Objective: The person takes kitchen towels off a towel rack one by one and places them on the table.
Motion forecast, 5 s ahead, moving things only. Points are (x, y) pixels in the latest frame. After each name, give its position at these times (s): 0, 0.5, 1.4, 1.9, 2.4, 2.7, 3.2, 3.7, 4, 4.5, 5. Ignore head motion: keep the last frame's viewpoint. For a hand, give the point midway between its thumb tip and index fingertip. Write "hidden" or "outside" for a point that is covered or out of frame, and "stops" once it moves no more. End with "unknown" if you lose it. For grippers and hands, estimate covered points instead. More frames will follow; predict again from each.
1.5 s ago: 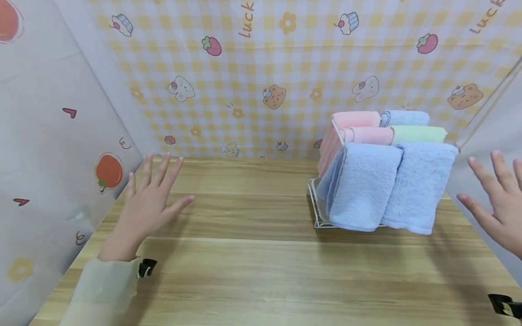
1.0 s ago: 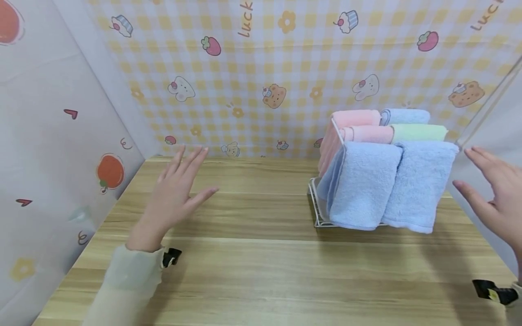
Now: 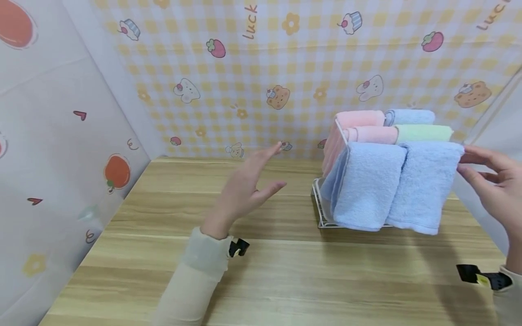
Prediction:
light blue towel: (367, 186) (367, 186) (367, 186) (370, 185) (370, 186) (370, 186) (371, 186) (372, 190) (371, 190) (374, 177) (374, 165)
left hand: (282, 164) (319, 172) (354, 161) (353, 157) (361, 153) (370, 151) (372, 154) (372, 153) (372, 153) (374, 143) (370, 132)
right hand: (464, 153) (462, 150) (462, 152) (461, 152) (462, 152) (461, 152) (454, 164) stops

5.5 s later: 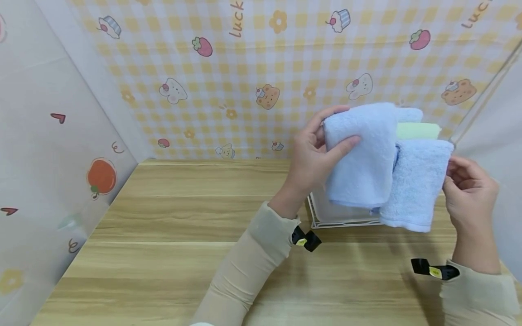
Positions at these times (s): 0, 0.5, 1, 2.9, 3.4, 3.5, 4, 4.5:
light blue towel: (361, 156) (348, 138) (334, 123) (217, 155) (202, 167) (199, 170) (202, 178) (203, 182)
left hand: (352, 123) (329, 105) (304, 93) (201, 126) (194, 143) (192, 145) (197, 152) (199, 159)

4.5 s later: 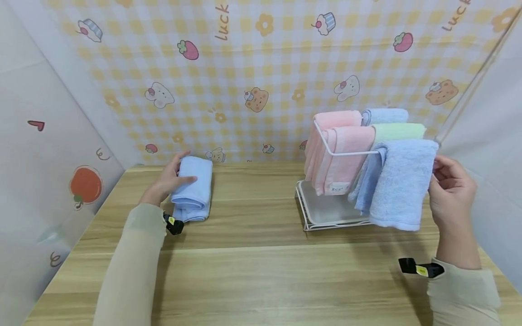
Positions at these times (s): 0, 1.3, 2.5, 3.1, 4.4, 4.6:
left hand: (188, 164) (188, 184) (237, 164) (285, 165) (383, 158) (391, 152)

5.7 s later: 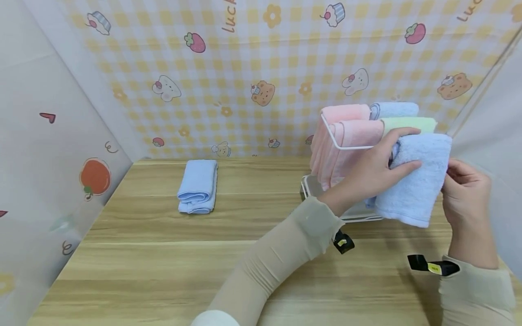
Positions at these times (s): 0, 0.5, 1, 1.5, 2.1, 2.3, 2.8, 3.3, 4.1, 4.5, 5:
fluffy light blue towel: (413, 178) (419, 176) (412, 173) (407, 166) (386, 159) (376, 157) (358, 146) (338, 125) (274, 115) (249, 137) (235, 159)
left hand: (421, 146) (423, 147) (415, 143) (408, 137) (388, 134) (376, 131) (347, 119) (319, 101) (250, 97) (231, 114) (227, 137)

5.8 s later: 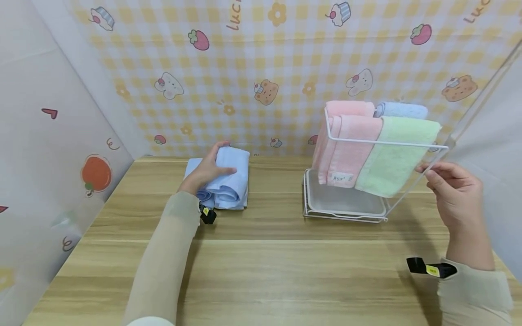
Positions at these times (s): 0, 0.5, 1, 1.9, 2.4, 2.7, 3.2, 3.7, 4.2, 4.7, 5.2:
left hand: (228, 155) (229, 160) (225, 166) (228, 173) (242, 158) (265, 148) (300, 125) (335, 106) (351, 118) (351, 121) (350, 122)

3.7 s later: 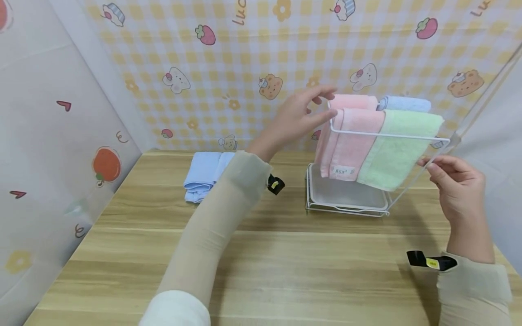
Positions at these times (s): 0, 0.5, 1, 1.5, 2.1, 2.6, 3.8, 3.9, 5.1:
pink towel with label: (352, 145) (351, 146) (352, 145) (352, 146) (355, 142) (358, 135) (362, 116) (361, 114) (329, 91)
left hand: (337, 100) (353, 112) (353, 115) (353, 116) (354, 108) (352, 103) (354, 81) (349, 81) (284, 80)

